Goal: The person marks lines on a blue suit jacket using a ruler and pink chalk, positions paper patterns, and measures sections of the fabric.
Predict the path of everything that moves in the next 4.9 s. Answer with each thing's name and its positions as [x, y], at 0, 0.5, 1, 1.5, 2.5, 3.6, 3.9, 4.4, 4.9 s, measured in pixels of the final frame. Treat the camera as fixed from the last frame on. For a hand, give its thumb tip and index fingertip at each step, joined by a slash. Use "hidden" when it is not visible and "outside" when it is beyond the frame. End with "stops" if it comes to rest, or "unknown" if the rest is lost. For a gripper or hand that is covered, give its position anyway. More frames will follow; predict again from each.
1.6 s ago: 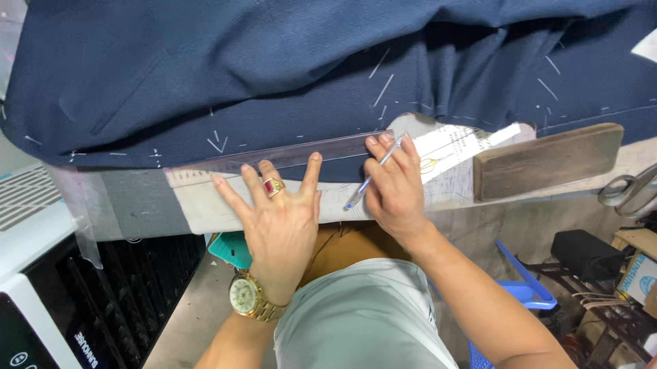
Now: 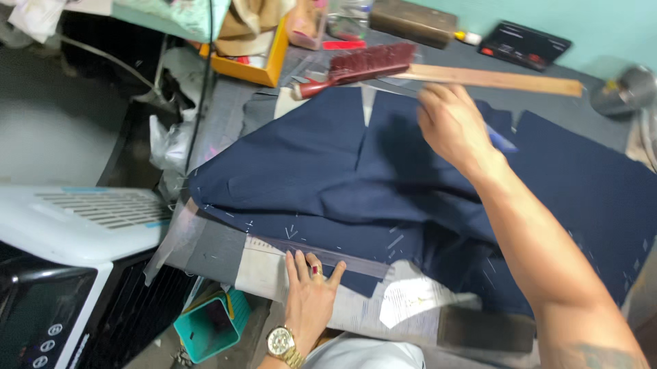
clear plastic ruler: [318, 256] [313, 262] [307, 259] [295, 259] [303, 258] [320, 271] [313, 285] [344, 301] [344, 285]
pink tailor's chalk: hidden hidden hidden [274, 240] [368, 262] outside outside outside [636, 363]
left hand: [328, 286]/[343, 262] [333, 286]/[340, 267] [325, 286]/[333, 266] [325, 283]/[332, 264] [325, 286]/[336, 267] [333, 304]/[342, 284] [325, 320]/[329, 302] [344, 295]/[354, 291] [345, 283]/[352, 273]

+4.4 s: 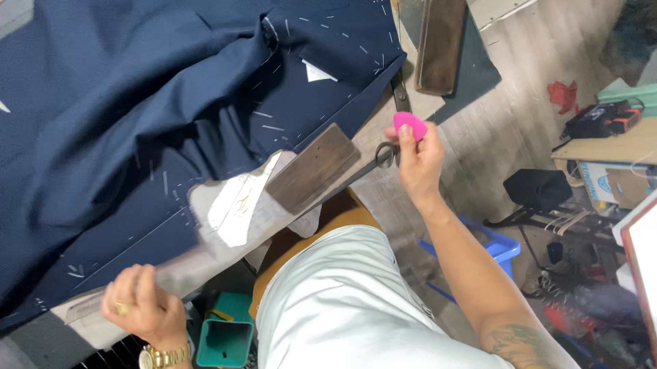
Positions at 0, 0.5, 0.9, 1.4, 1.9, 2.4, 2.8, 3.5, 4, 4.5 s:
clear plastic ruler: [147, 285] [157, 264] [131, 305] [63, 317] [48, 335] [64, 353] [125, 325] [190, 277] stops
pink tailor's chalk: [410, 126] [402, 84] [370, 63] outside hidden hidden hidden hidden hidden hidden
left hand: [141, 281]/[150, 267] [161, 260]/[156, 248] [134, 309]/[129, 290] [66, 318]/[65, 301] [58, 328]/[52, 310] [104, 332]/[80, 337] [106, 326]/[95, 321] [188, 244]/[169, 238] stops
right hand: [402, 129]/[399, 122] [399, 85]/[395, 82] [362, 64]/[363, 60] outside outside [118, 319]/[120, 286] [217, 302]/[210, 286] [230, 233]/[229, 228] stops

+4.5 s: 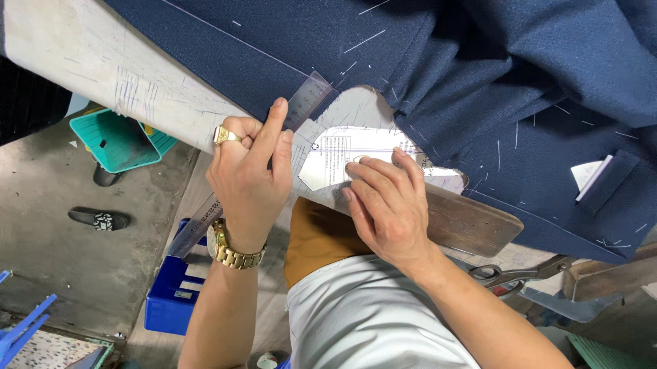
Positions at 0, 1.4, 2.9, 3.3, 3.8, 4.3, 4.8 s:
clear plastic ruler: [249, 166] [244, 178] [234, 189] [240, 186] [405, 247] [448, 269] [450, 269]
brown rectangular weight block: [464, 222] [512, 209] [556, 148] [552, 150] [549, 161] stops
left hand: [284, 130]/[284, 101] [280, 135]/[276, 107] [275, 138]/[279, 109] [281, 132]/[285, 110] [406, 220]/[403, 197] [455, 237]/[452, 214] [457, 236]/[454, 215]
right hand: [344, 190]/[347, 185] [480, 240]/[511, 215] [508, 173]/[564, 143] [509, 173]/[564, 148] [496, 226]/[496, 221] [475, 222]/[479, 223] [475, 221]/[478, 222]

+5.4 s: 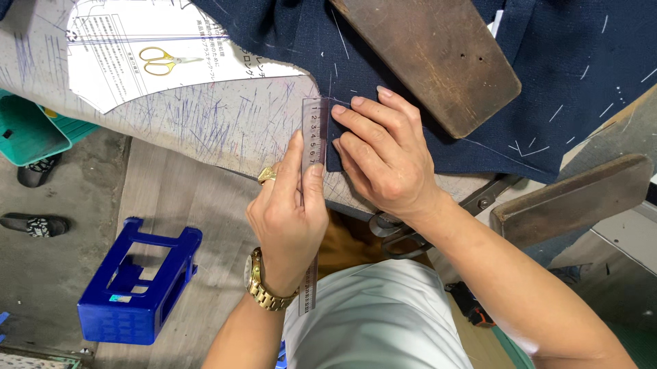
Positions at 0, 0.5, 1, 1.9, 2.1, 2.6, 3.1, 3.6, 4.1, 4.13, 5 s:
left hand: [315, 163]/[298, 132] [310, 169]/[293, 138] [314, 173]/[297, 148] [311, 167]/[298, 139] [310, 167]/[297, 139] [314, 167]/[298, 140] [309, 170]/[295, 142] [314, 169]/[300, 141] stops

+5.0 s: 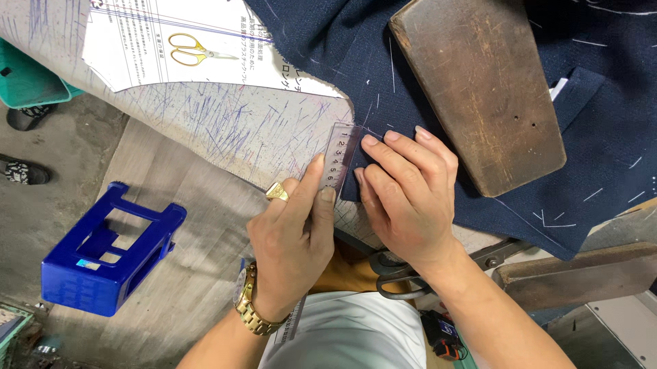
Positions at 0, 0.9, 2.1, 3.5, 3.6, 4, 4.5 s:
clear plastic ruler: [315, 230] [273, 244] outside hidden hidden hidden hidden
brown rectangular weight block: [477, 93] [477, 93] [477, 93] [477, 93] [477, 93] [477, 93] [506, 108]
white paper pattern piece: [193, 45] [193, 45] [181, 48] [87, 33] stops
navy blue suit jacket: [354, 36] [354, 36] [354, 36] outside outside outside outside
left hand: [327, 189]/[318, 156] [288, 205]/[290, 175] unknown
right hand: [360, 171]/[364, 170] [356, 171]/[367, 174] [198, 117]/[210, 97] outside outside outside [393, 85]/[503, 40]

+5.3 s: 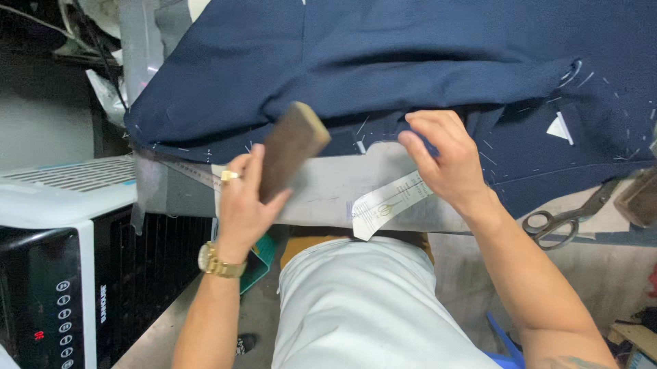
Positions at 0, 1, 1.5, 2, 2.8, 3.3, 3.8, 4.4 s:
brown rectangular weight block: [287, 154] [224, 177] stops
white paper pattern piece: [390, 203] [390, 203] [390, 203] [390, 203] [389, 223] [409, 147] stops
navy blue suit jacket: [380, 72] [366, 84] [391, 70] [410, 82] [390, 77] stops
left hand: [285, 195]/[265, 148] [247, 190]/[214, 179] [364, 143]/[372, 121] [377, 142]/[390, 120] [353, 231]/[373, 226] [348, 164]/[354, 143] [358, 173]/[368, 155] [358, 175]/[366, 160]
right hand: [394, 145]/[399, 128] [303, 208]/[298, 188] [468, 124]/[494, 110] [415, 137]/[416, 126] [399, 219]/[393, 208] [414, 160]/[407, 143] [389, 163]/[401, 150] [382, 165]/[397, 152]

